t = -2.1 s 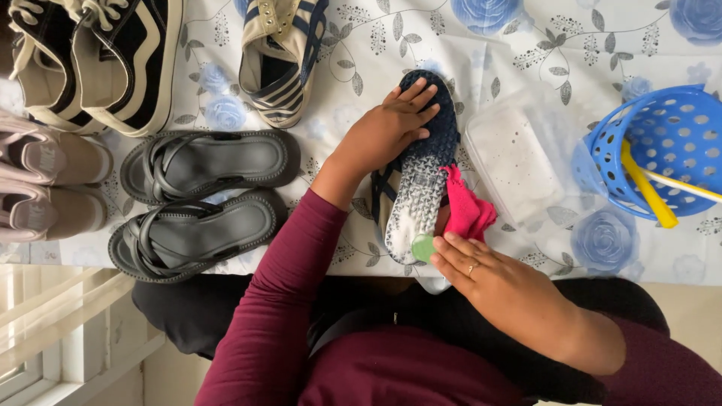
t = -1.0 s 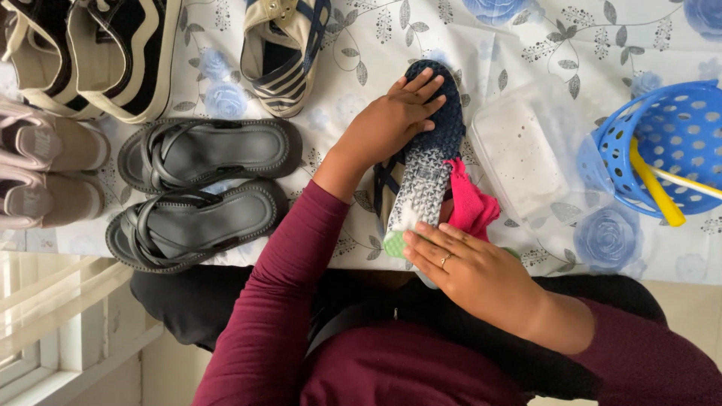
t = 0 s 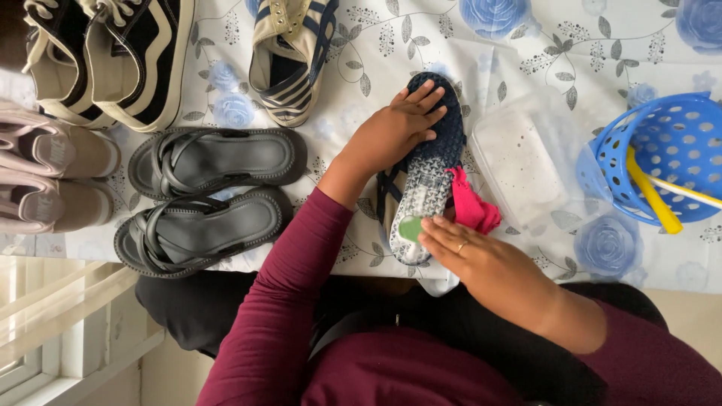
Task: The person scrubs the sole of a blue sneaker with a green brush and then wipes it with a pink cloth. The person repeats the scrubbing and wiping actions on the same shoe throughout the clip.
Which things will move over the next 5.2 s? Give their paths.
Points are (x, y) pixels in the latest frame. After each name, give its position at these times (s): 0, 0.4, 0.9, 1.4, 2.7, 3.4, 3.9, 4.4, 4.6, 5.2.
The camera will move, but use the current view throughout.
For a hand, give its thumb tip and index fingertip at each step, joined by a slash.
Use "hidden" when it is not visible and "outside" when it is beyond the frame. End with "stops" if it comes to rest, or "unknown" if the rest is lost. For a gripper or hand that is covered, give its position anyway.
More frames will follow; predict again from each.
green scrub brush: (429, 235) (433, 231) (442, 215) (433, 238) (429, 267) (547, 178) (541, 187) (552, 177) (550, 178) (554, 164)
sneaker with dark blue sole: (424, 168) (425, 168) (426, 168) (424, 168) (425, 166) (432, 175) (454, 166) (448, 166) stops
left hand: (440, 136)/(448, 110) (440, 135)/(448, 110) (433, 135)/(448, 108) (433, 135)/(447, 109) (433, 133)/(447, 107) (452, 129)/(462, 102) (488, 151)/(510, 137) (477, 144)/(502, 137) (475, 143)/(502, 138) (479, 137)/(498, 134)
right hand: (455, 254)/(421, 235) (462, 246)/(427, 229) (478, 237)/(435, 213) (476, 252)/(424, 239) (480, 283)/(420, 264) (564, 210)/(542, 170) (561, 221)/(537, 163) (565, 211)/(569, 132) (570, 210)/(571, 138) (567, 219)/(595, 130)

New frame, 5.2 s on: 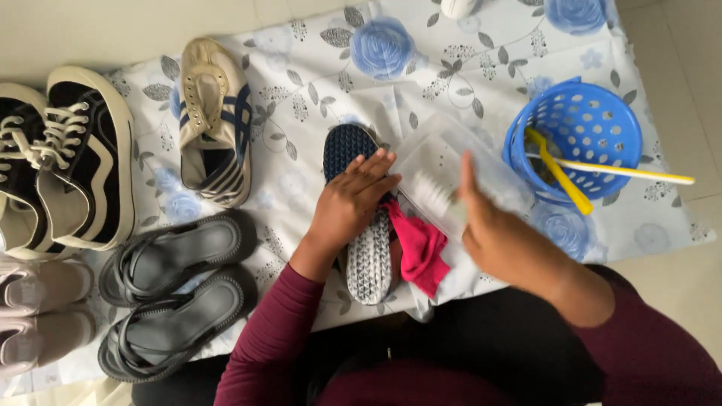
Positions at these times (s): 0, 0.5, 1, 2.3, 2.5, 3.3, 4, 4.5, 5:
green scrub brush: (444, 196) (439, 204) (443, 193) (441, 200) (443, 202) (371, 240) (338, 222) (334, 237) (351, 218)
left hand: (383, 184)/(399, 178) (386, 184)/(398, 180) (386, 186)/(400, 180) (388, 191)/(394, 182) (385, 190)/(394, 178) (358, 175)/(364, 156) (346, 178)/(353, 182) (352, 181)/(357, 145) (355, 177)/(359, 156)
right hand: (475, 242)/(465, 159) (489, 210)/(475, 138) (485, 224)/(454, 165) (483, 232)/(472, 171) (478, 233)/(470, 168) (415, 248)/(380, 236) (345, 173)/(337, 202) (338, 194)/(322, 220) (369, 183)/(353, 201)

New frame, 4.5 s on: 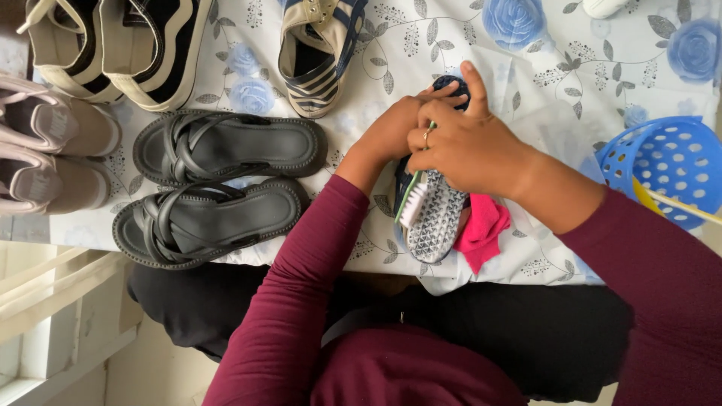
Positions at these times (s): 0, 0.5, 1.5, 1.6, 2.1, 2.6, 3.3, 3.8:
green scrub brush: (416, 186) (446, 172) (470, 187) (476, 191) (465, 226) (481, 214) (469, 234) (457, 246)
left hand: (444, 136)/(468, 101) (453, 133)/(464, 113) (453, 133)/(469, 112) (459, 133)/(469, 111) (467, 135)/(472, 109) stops
right hand: (438, 144)/(410, 165) (482, 143)/(457, 155) (508, 166)/(483, 178) (523, 178)/(497, 177) (497, 240)/(473, 226) (507, 234)/(489, 220) (492, 254)/(473, 239) (480, 268)/(466, 256)

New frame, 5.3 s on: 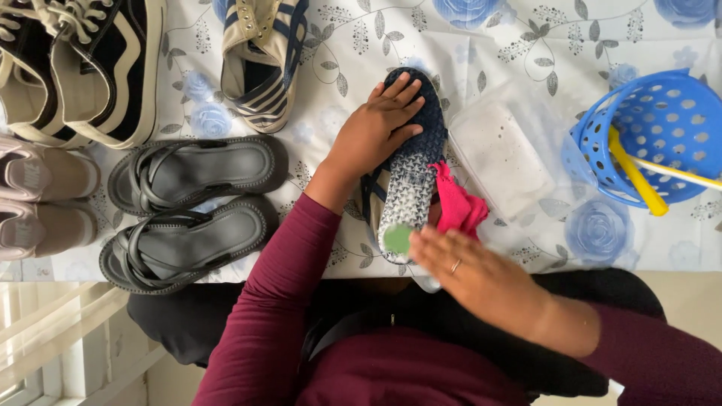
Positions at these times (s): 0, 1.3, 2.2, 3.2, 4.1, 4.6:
green scrub brush: (420, 242) (428, 236) (434, 236) (448, 229) (445, 228) (426, 236)
right hand: (462, 261)/(412, 250) (462, 248)/(416, 236) (467, 244)/(409, 236) (471, 240)/(427, 228) (465, 233)/(422, 227) (432, 253)/(404, 238)

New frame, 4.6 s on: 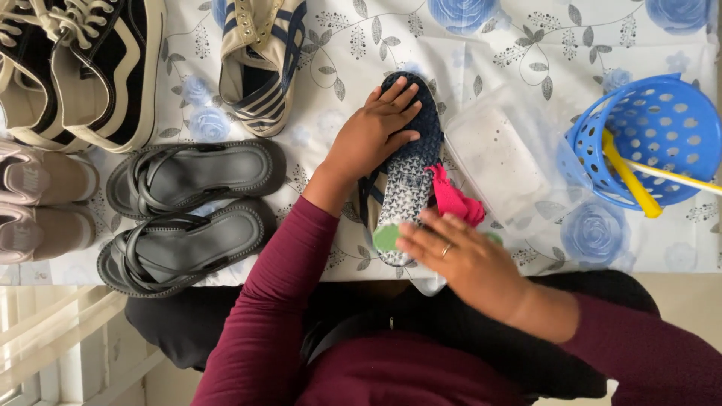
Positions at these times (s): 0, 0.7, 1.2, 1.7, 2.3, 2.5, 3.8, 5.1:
green scrub brush: (423, 239) (422, 219) (425, 199) (417, 226) (428, 226) (424, 247) (431, 242) (431, 269)
right hand: (429, 256)/(401, 241) (437, 244)/(408, 221) (453, 238)/(418, 201) (460, 253)/(407, 229) (459, 248)/(417, 223) (469, 262)/(413, 247) (469, 271)/(424, 248) (471, 291)/(426, 274)

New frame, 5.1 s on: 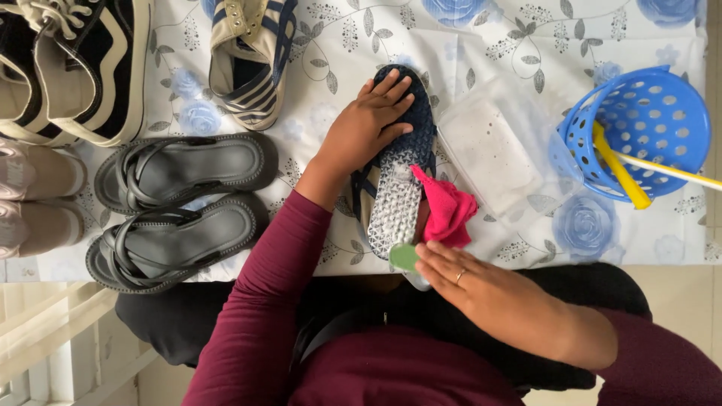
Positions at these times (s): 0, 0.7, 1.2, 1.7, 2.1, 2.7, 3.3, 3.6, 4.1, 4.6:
green scrub brush: (424, 262) (429, 236) (406, 244) (404, 208) (397, 227) (411, 216) (420, 206) (418, 217) (415, 206) (409, 223)
right hand: (464, 283)/(419, 266) (482, 257)/(424, 242) (446, 259)/(398, 248) (444, 232)/(395, 211) (441, 238)/(391, 225) (454, 236)/(403, 219) (458, 228)/(414, 207) (472, 234)/(413, 218) (442, 229)/(410, 212) (434, 245)/(404, 227)

